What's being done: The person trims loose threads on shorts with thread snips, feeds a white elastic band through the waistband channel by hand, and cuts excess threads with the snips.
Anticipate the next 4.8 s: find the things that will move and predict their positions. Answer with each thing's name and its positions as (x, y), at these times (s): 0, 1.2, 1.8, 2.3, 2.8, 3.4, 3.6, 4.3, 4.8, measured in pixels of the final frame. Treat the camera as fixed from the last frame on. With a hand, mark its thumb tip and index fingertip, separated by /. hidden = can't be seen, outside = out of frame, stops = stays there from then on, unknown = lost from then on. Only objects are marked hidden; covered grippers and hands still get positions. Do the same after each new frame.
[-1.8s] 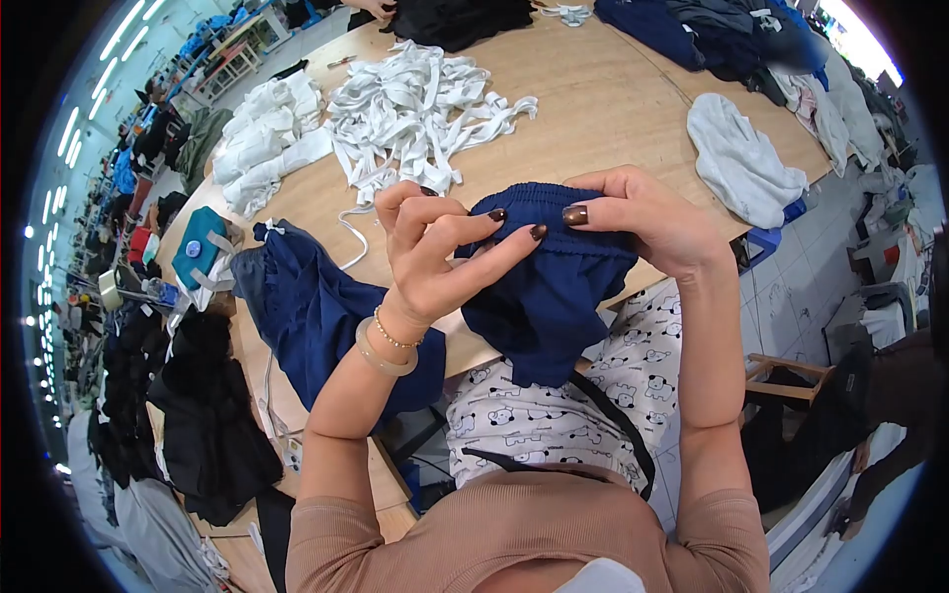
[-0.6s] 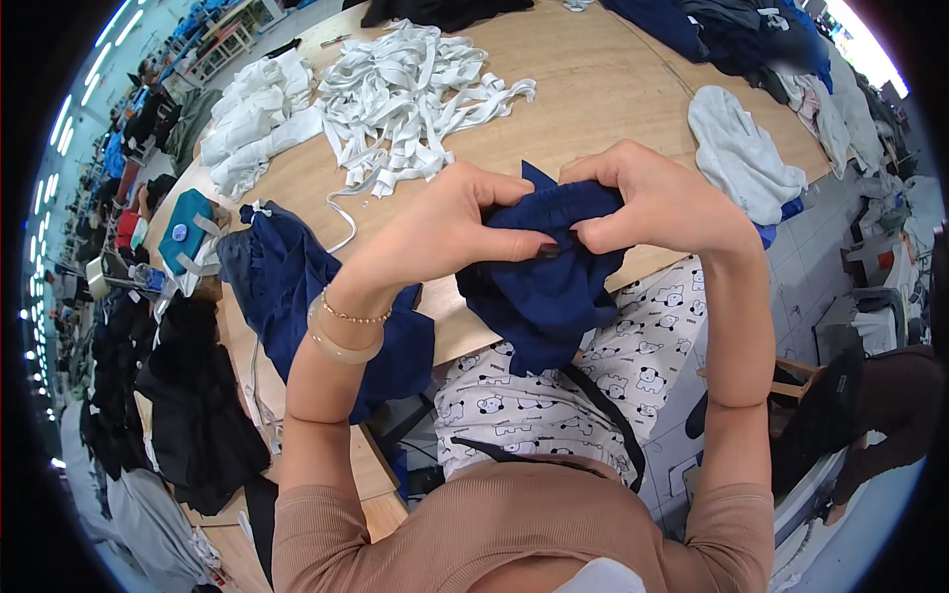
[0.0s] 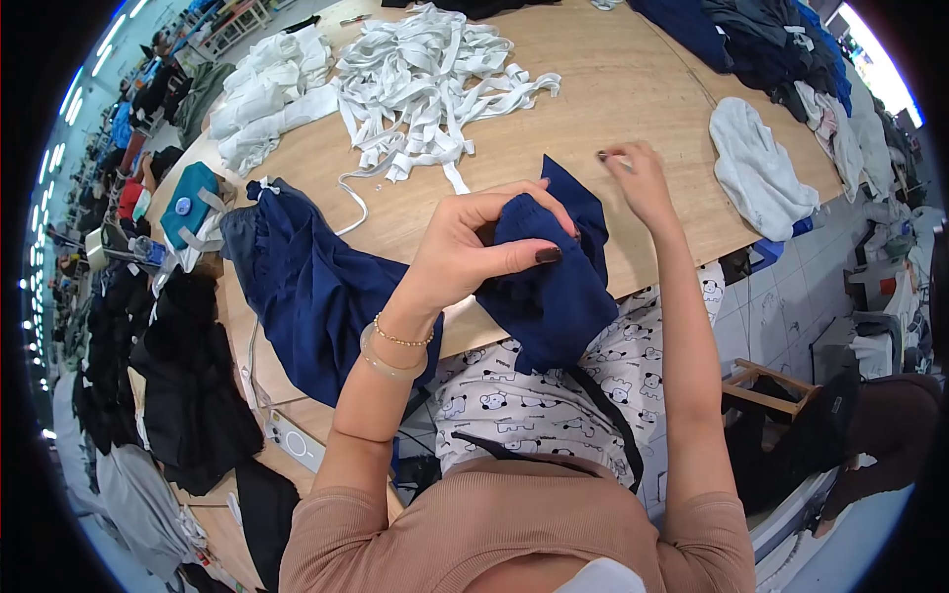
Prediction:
red-handled thread snips: hidden (595, 272) (595, 271) (595, 271) (593, 279) (656, 252) (638, 177) (627, 186) (535, 372)
left hand: (551, 261)/(560, 240) (541, 247)/(555, 226) (538, 251)/(554, 226) (540, 249)/(554, 227) (538, 236)/(557, 223) (532, 251)/(545, 240) (533, 248)/(536, 237) (533, 265)/(541, 253) (517, 249)/(520, 223)
right hand: (609, 165)/(612, 157) (586, 283)/(567, 279) (584, 284)/(564, 280) (583, 289)/(566, 282) (576, 292)/(562, 285) (688, 216)/(626, 245) (624, 180)/(601, 192) (594, 203)/(589, 213) (526, 357)/(518, 334)

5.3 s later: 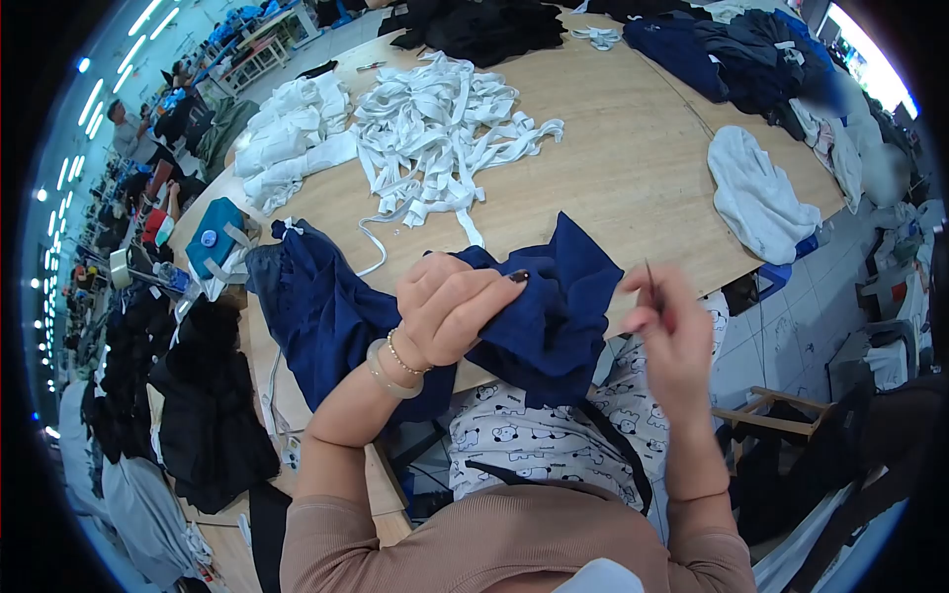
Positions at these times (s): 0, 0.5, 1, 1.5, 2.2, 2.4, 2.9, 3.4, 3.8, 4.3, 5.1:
navy blue shorts: (546, 314) (555, 313) (553, 316) (551, 312) (545, 327) (553, 322) (561, 311) (561, 302) (553, 306) (542, 313) (543, 309)
red-handled thread snips: (654, 296) (644, 280) (599, 312) (587, 324) (618, 242) (650, 219) (668, 206) (657, 206) (663, 200) (606, 320) (604, 320)
left hand: (510, 292)/(516, 273) (521, 319)/(541, 315) (528, 335)/(554, 328) (527, 338)/(551, 331) (545, 298)/(539, 289) (522, 286)/(535, 273) (536, 279)/(540, 271) (542, 264)/(544, 261) (546, 263)/(553, 256) (559, 267)/(563, 263) (563, 270)/(563, 265)
right hand: (618, 315)/(620, 295) (637, 238)/(648, 261) (600, 251)/(633, 277) (574, 278)/(597, 315) (592, 279)/(586, 268) (622, 256)/(614, 251) (642, 237)/(636, 233) (632, 233)/(629, 227) (640, 219)/(639, 210) (632, 299)/(593, 348) (615, 299)/(591, 342)

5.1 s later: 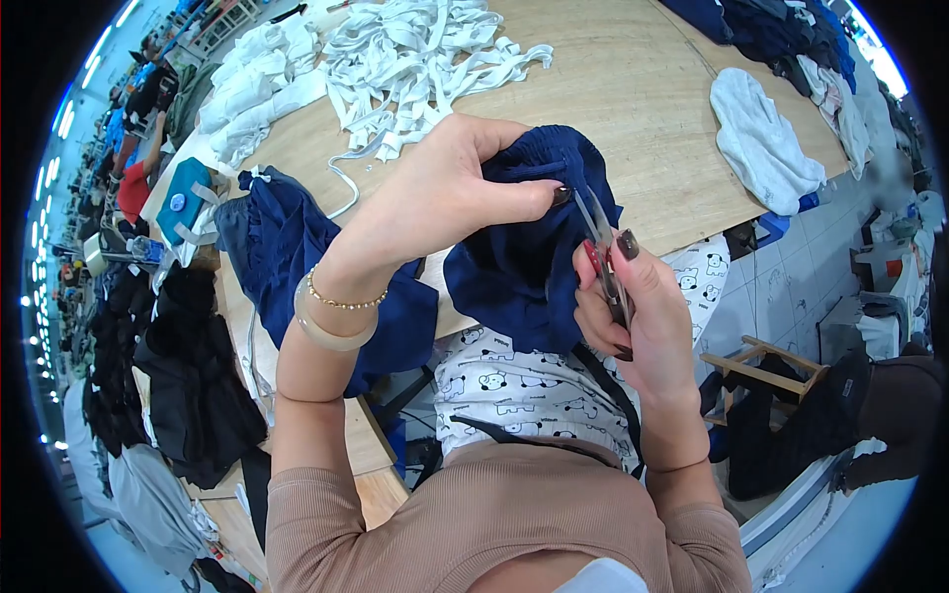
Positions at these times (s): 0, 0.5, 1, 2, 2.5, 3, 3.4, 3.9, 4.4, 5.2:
navy blue shorts: (531, 245) (535, 253) (522, 251) (537, 267) (546, 275) (548, 272) (548, 270) (542, 259) (529, 263) (529, 264)
red-handled thread snips: (607, 259) (695, 154) (654, 265) (694, 248) (618, 208) (608, 214) (608, 214) (635, 171) (605, 214) (589, 247)
left hand: (556, 196)/(555, 191) (555, 207)/(557, 201) (487, 168)/(495, 136) (511, 209)/(523, 173) (527, 214)/(547, 192) unknown
right hand: (621, 234)/(591, 286) (730, 137)/(655, 126) (588, 259)/(591, 245) (712, 214)/(666, 250) (646, 156)/(679, 198) (637, 161)/(676, 204) (617, 173)/(635, 214) (574, 197)/(573, 186) (559, 235)/(558, 225) (601, 242)/(598, 244)

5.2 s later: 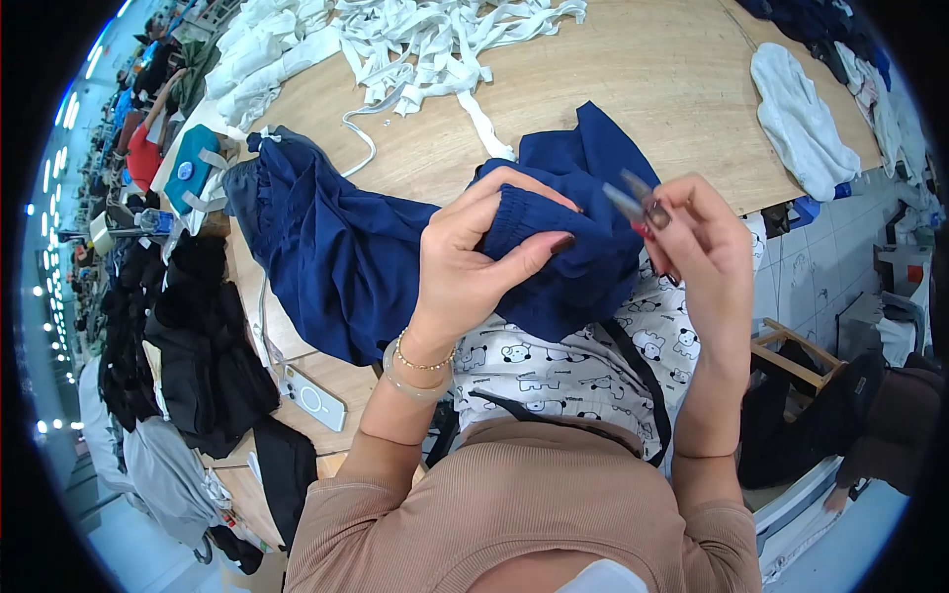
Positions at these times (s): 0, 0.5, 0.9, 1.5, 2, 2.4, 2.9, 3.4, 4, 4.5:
red-handled thread snips: (641, 215) (641, 240) (637, 239) (627, 225) (646, 235) (634, 219) (640, 233) (639, 227) (636, 230) (622, 225)
left hand: (560, 243)/(562, 222) (551, 231)/(559, 207) (551, 233)/(559, 208) (568, 237)/(570, 204) (555, 232)/(550, 212) (558, 233)/(553, 213) (557, 226)/(552, 206) stops
right hand: (655, 210)/(650, 211) (636, 243)/(644, 231) (625, 242)/(637, 230) (629, 218)/(629, 215) (636, 230)/(646, 223) (638, 222)/(643, 216) (638, 236)/(639, 225) (632, 229)/(637, 218) (631, 235)/(636, 224) (617, 226)/(624, 217)

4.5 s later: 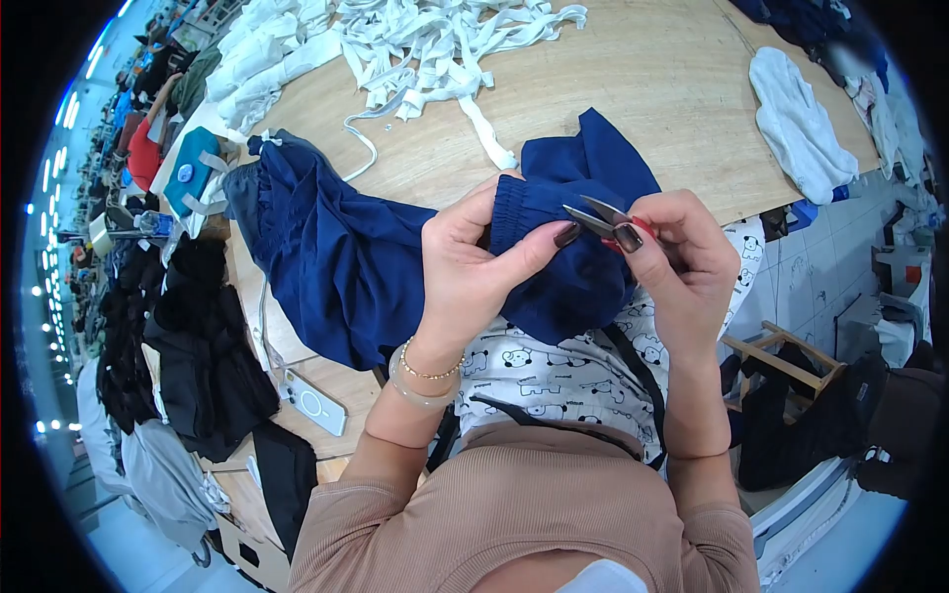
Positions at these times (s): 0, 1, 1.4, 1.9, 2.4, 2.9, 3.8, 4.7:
navy blue shorts: (571, 237) (571, 230) (576, 232) (573, 234) (575, 230) (576, 236) (589, 229) (573, 236)
red-handled thread snips: (626, 231) (640, 181) (661, 238) (649, 238) (688, 204) (653, 240) (719, 179) (636, 229)
left hand: (560, 232)/(559, 211) (574, 243)/(574, 211) (555, 234)/(562, 214) (553, 241)/(561, 219) (566, 245)/(565, 224) (557, 239)/(559, 218) (573, 228)/(579, 211) (564, 236)/(563, 217)
right hand: (621, 233)/(628, 224) (612, 191)/(611, 190) (642, 240)/(647, 234) (633, 241)/(638, 236) (677, 211)/(670, 204) (640, 242)/(646, 237) (713, 186)/(697, 176) (633, 240)/(640, 236)

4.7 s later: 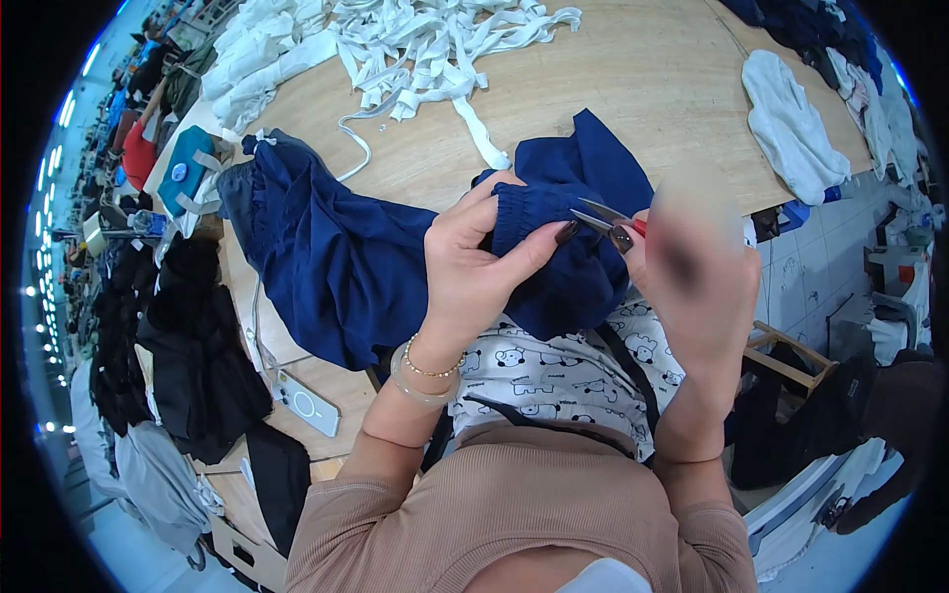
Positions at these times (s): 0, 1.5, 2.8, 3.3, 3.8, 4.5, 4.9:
navy blue shorts: (566, 234) (610, 200) (571, 245) (555, 241) (593, 212) (631, 234) (634, 234)
red-handled thread snips: (629, 227) hidden (864, 220) (850, 356) (741, 262) (680, 238) (700, 246)
left hand: (558, 234)/(557, 216) (470, 193)/(450, 155) (359, 117)/(334, 75) (416, 43)/(390, 18) (447, 70)/(453, 52) (595, 233)/(607, 218) (598, 251)/(615, 241)

